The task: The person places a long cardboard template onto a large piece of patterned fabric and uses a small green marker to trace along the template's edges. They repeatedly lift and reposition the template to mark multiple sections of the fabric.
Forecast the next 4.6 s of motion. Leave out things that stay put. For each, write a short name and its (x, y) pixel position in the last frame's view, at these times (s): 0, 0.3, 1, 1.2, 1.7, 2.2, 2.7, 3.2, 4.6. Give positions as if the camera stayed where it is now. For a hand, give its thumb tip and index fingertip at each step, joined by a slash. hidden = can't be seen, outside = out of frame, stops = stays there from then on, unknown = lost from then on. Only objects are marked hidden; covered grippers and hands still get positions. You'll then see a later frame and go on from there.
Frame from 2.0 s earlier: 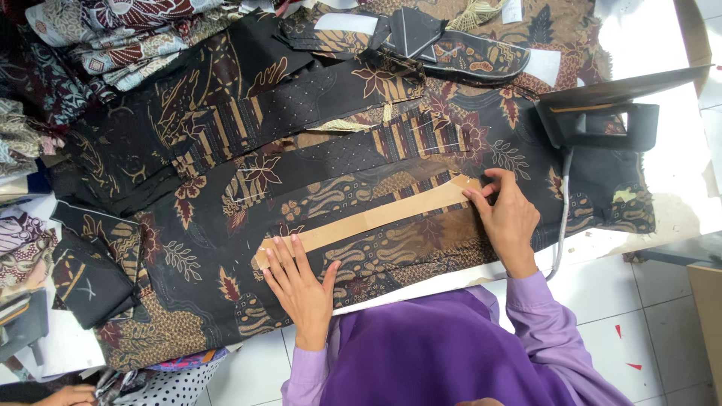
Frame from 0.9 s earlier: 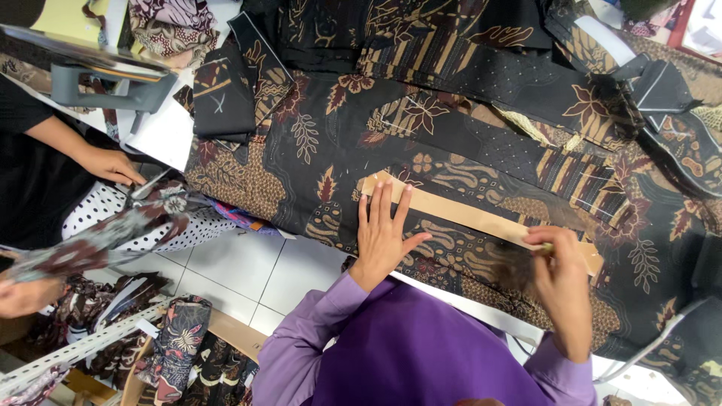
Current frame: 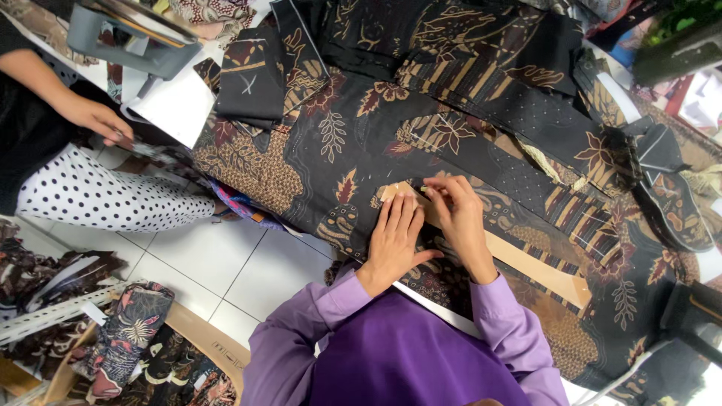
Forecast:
long tan cardboard template: (492, 245) (487, 239) (484, 236) (489, 238) (488, 234) (481, 228) (487, 233) (503, 242) (493, 244)
small green chalk marker: (424, 188) (415, 185) (410, 184) (409, 184) (406, 183) (395, 182) (392, 173) hidden hidden
left hand: (439, 256)/(418, 205) (441, 255)/(419, 206) (445, 252)/(417, 204) (444, 253)/(419, 205) (446, 249)/(420, 203) (445, 248)/(420, 201) (445, 250)/(419, 201) (444, 252)/(422, 201) (405, 206)/(417, 200)
right hand: (432, 191)/(428, 180) (424, 190)/(423, 182) (410, 189)/(409, 179) (418, 196)/(416, 185) (412, 192)/(412, 182) (401, 190)/(402, 180) (398, 178)/(397, 168) (392, 199)/(381, 190) (435, 208)/(438, 200)

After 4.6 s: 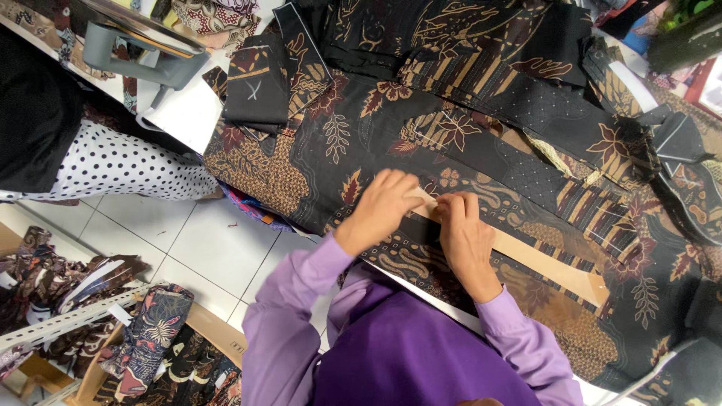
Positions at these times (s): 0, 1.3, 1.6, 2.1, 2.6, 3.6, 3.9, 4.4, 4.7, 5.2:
long tan cardboard template: (501, 242) (493, 242) (497, 245) (504, 247) (509, 251) (512, 251) (515, 254) (514, 253) (519, 253) (511, 248)
left hand: (412, 206)/(423, 200) (403, 197)/(416, 197) (403, 199)/(417, 199) (410, 201)/(422, 199) (413, 199)/(427, 201) (419, 199)/(431, 202) (417, 199)/(429, 202) (415, 198)/(427, 201) (432, 198)/(442, 202) (542, 297)/(573, 291)
right hand: (442, 207)/(444, 199) (391, 212)/(393, 204) (415, 225)/(418, 218) (475, 359)/(474, 349) (497, 295)/(503, 277) (548, 293)/(557, 292) (565, 304)/(574, 302) (564, 303)/(573, 301) (563, 303)/(572, 299) (575, 305)/(580, 302)

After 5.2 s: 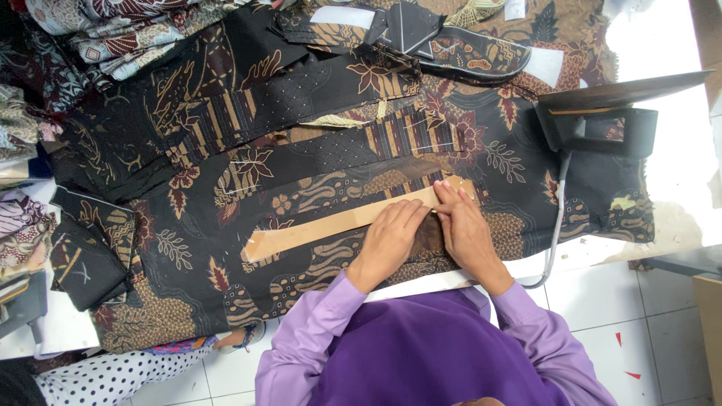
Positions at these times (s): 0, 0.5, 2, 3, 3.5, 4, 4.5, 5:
long tan cardboard template: (357, 218) (353, 217) (351, 220) (350, 221) (345, 226) stops
left hand: (413, 229)/(425, 206) (438, 236)/(435, 203) (446, 234)/(441, 197) (445, 232)/(443, 197) (444, 230)/(445, 196) (436, 223)/(449, 193) (432, 208)/(449, 195) (418, 202)/(448, 197)
right hand: (440, 211)/(440, 206) (427, 192)/(427, 182) (467, 181)/(456, 170) (472, 192)/(459, 181) (465, 201)/(467, 194) (460, 201)/(463, 195) (460, 210)/(461, 203) (439, 220)/(435, 212)

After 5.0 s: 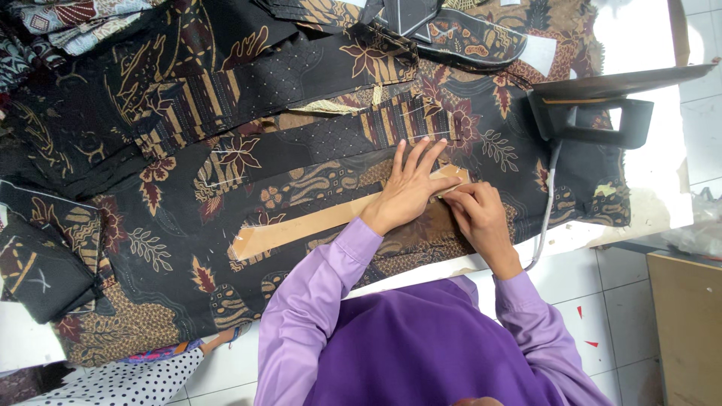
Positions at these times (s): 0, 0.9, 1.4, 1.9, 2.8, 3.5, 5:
long tan cardboard template: (347, 212) (346, 213) (345, 214) (348, 213) (363, 202) (352, 217) (355, 227)
left hand: (427, 185)/(458, 181) (428, 185)/(458, 180) (423, 187)/(457, 181) (421, 187)/(457, 183) (277, 221)/(272, 198) (213, 250)/(208, 236) (227, 224)/(222, 218)
right hand: (451, 204)/(449, 195) (440, 206)/(436, 195) (449, 202)/(446, 191) (489, 195)/(486, 185) (446, 190)/(462, 168) (456, 199)/(461, 190) (459, 166)/(464, 159)

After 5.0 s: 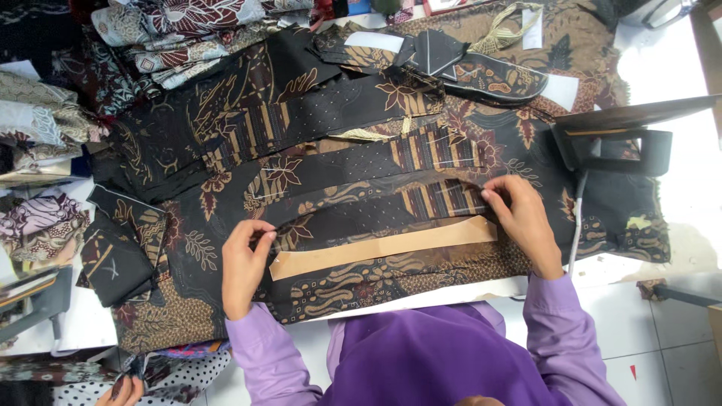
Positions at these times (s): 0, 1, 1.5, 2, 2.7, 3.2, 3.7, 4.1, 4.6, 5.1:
dark batik fabric strip: (378, 210) (358, 165) stops
dark batik fabric strip: (325, 111) (325, 111) (325, 111) (325, 111) (315, 117) (358, 204) (357, 205) (357, 210) (337, 216) (366, 270)
left hand: (271, 232)/(268, 227) (261, 186)/(254, 176) (258, 186)/(251, 176) (247, 182)/(239, 173) (229, 177)/(217, 166) (216, 177)/(208, 161) (205, 194)/(199, 186) (377, 258)/(382, 254) (401, 258)/(393, 235) (401, 335)/(416, 330)
right hand: (485, 193)/(490, 187) (463, 146)/(468, 139) (448, 145)/(459, 125) (423, 99)/(428, 88) (422, 111)/(425, 111) (456, 190)/(451, 185) (454, 197)/(451, 188) (447, 204)/(449, 200) (405, 271)/(409, 260) (422, 229)/(370, 241)

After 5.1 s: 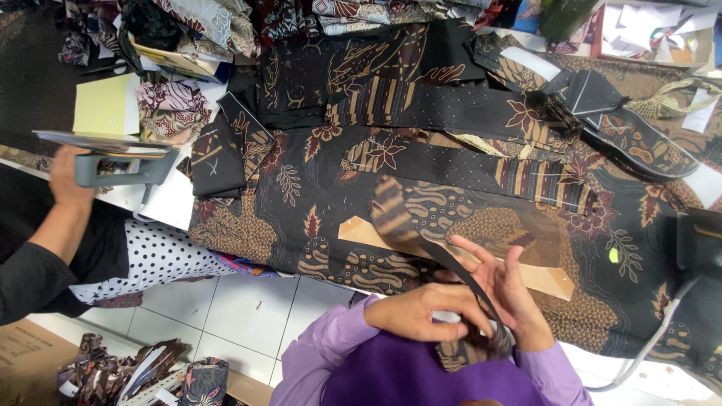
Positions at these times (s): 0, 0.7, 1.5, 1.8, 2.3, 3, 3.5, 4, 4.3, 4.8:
long tan cardboard template: (451, 257) (451, 257) (451, 257) (451, 257) (451, 257) (449, 253) (451, 256) (461, 225) stops
dark batik fabric strip: (446, 259) (489, 253) (459, 214) (467, 211) (473, 213) (460, 207) stops
left hand: (459, 332)/(478, 333) (387, 258)/(409, 234) (360, 188)/(360, 163) (360, 189)/(358, 166) (359, 195)/(360, 172) (361, 231)/(345, 218) (353, 236)/(344, 226) (356, 201)/(353, 191) (407, 221)/(403, 214) (353, 372)/(509, 362)
right hand: (517, 246)/(453, 238) (595, 244)/(646, 226) (592, 246)/(612, 236) (591, 243)/(616, 230) (591, 242)/(608, 229) (549, 280)/(576, 266) (548, 283)/(570, 269) (580, 247)/(588, 242) (570, 242)/(579, 239) (567, 241)/(577, 238)

